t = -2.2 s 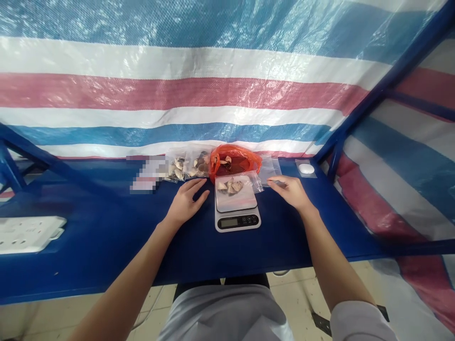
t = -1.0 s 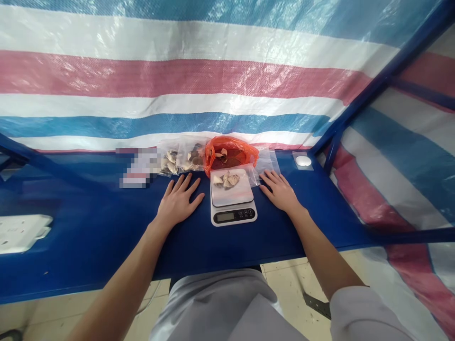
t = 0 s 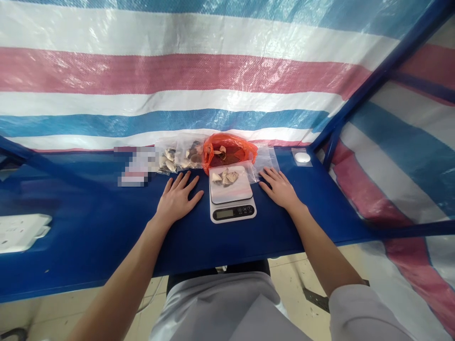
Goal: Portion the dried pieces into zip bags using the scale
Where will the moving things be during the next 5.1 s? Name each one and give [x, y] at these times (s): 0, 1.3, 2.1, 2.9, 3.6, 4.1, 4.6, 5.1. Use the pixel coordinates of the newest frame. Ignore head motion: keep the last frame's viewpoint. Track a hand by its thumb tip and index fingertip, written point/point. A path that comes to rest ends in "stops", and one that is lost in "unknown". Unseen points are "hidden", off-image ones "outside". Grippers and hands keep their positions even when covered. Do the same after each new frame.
left hand: [201, 192]/[198, 177] [227, 173]/[229, 168] [224, 160]/[219, 165] [217, 161]/[217, 163] [216, 163]/[213, 166] stops
right hand: [261, 183]/[258, 173] [245, 170]/[242, 167] [238, 157]/[237, 149] [235, 160]/[235, 163] [238, 162]/[237, 165] [240, 160]/[240, 166] [239, 162]/[239, 167] [236, 163]/[237, 168]

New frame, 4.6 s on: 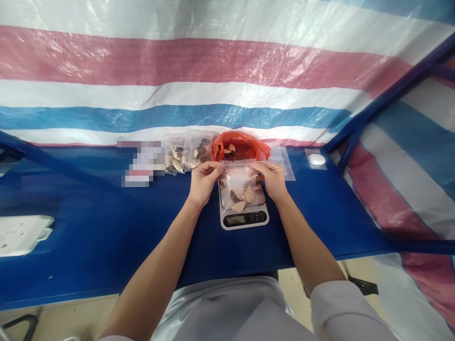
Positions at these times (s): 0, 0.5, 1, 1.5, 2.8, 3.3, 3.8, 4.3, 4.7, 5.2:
left hand: [226, 167]/[224, 170] [228, 167]/[225, 169] [230, 169]/[228, 173] [232, 170]/[229, 174] [241, 165]/[236, 166] [240, 168]/[238, 172] [240, 169]/[237, 172] [245, 172]/[240, 172] stops
right hand: [253, 163]/[252, 169] [250, 165]/[250, 170] [253, 167]/[252, 171] [250, 166]/[249, 172] [250, 164]/[251, 167] [250, 166]/[249, 168] [247, 168]/[246, 169] [246, 170]/[244, 173] [247, 171]/[246, 177] [248, 171]/[247, 176]

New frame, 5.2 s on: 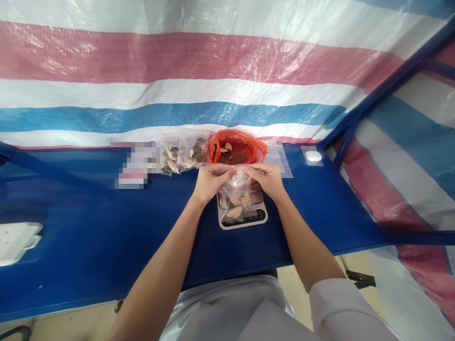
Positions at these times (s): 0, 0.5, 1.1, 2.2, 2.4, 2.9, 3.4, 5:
clear zip bag of dried pieces: [239, 192] [239, 191] [239, 191] [241, 191] [240, 190] [240, 190] [240, 192] [212, 171]
left hand: [239, 172]/[235, 170] [236, 171]/[234, 170] [236, 170]/[235, 170] [240, 169]/[237, 173] [237, 168]/[235, 171] [236, 169]/[234, 171] [237, 169]/[234, 170] [192, 142]/[198, 155]
right hand: [245, 169]/[244, 174] [244, 169]/[245, 174] [244, 170]/[246, 172] [244, 168]/[245, 172] [244, 167]/[245, 170] [245, 167]/[243, 174] [243, 169]/[242, 175] [222, 172]/[219, 169]

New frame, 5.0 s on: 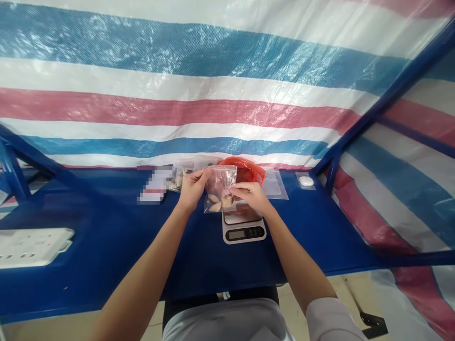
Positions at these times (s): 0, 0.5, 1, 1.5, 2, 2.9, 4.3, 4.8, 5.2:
clear zip bag of dried pieces: [220, 189] [188, 166] [184, 166] [186, 169] stops
left hand: [209, 167]/[212, 176] [176, 174]/[175, 163] [188, 184]/[191, 173] [185, 181]/[189, 173] [190, 181]/[192, 172] [217, 205]/[216, 192] unknown
right hand: [230, 191]/[227, 188] [196, 164]/[194, 166] [194, 164]/[194, 170] [191, 184]/[190, 175] [205, 182]/[199, 176] [264, 196]/[261, 188] [265, 196]/[262, 193] [270, 192]/[266, 191] [278, 185]/[274, 184]

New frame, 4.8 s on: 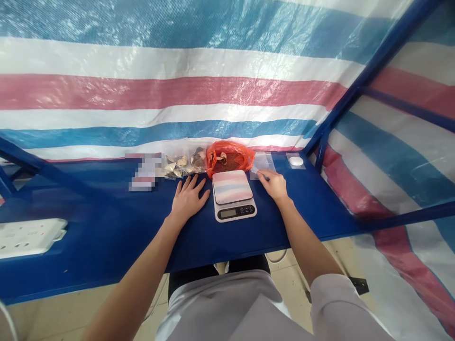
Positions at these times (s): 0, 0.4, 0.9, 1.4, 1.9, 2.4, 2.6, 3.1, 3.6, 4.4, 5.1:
empty clear zip bag: [262, 166] [264, 170] [238, 176] [232, 178] [207, 172] [209, 166] [211, 165] [206, 168] [205, 179] [208, 185] [209, 182]
left hand: [207, 191]/[205, 180] [208, 185]/[209, 182] [229, 162]/[231, 163] [222, 170]/[221, 163] [200, 158]/[204, 157] [206, 157]/[203, 150] [204, 159]/[205, 155] [205, 163]/[205, 159] [208, 165]/[208, 164] [218, 167]/[214, 172] [210, 170]/[205, 176]
right hand: [259, 174]/[255, 173] [264, 164]/[261, 164] [247, 155]/[243, 157] [241, 156]/[238, 161] [216, 155]/[213, 159] [213, 162]/[213, 161] [219, 155]/[218, 156] [220, 151]/[221, 147] [217, 165]/[215, 165] [218, 172]/[216, 173] [225, 167]/[221, 170]

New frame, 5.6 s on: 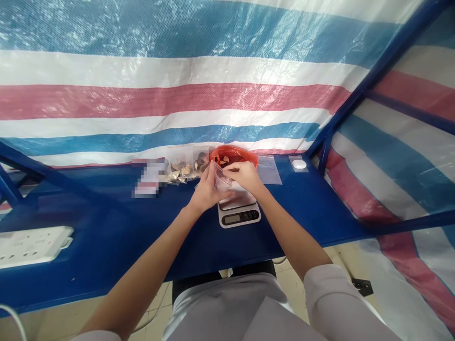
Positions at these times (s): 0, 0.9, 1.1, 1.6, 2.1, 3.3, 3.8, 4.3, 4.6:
empty clear zip bag: [223, 183] [222, 182] [221, 181] [220, 173] [218, 169] [213, 169] stops
left hand: [233, 194]/[215, 159] [230, 184]/[223, 166] [228, 187]/[221, 168] [230, 177]/[224, 165] [225, 171]/[218, 160] [221, 169]/[214, 160] stops
right hand: [225, 172]/[221, 174] [221, 177]/[220, 180] [221, 175]/[219, 176] [220, 168]/[218, 168] [232, 161]/[227, 160] [226, 164]/[225, 163] stops

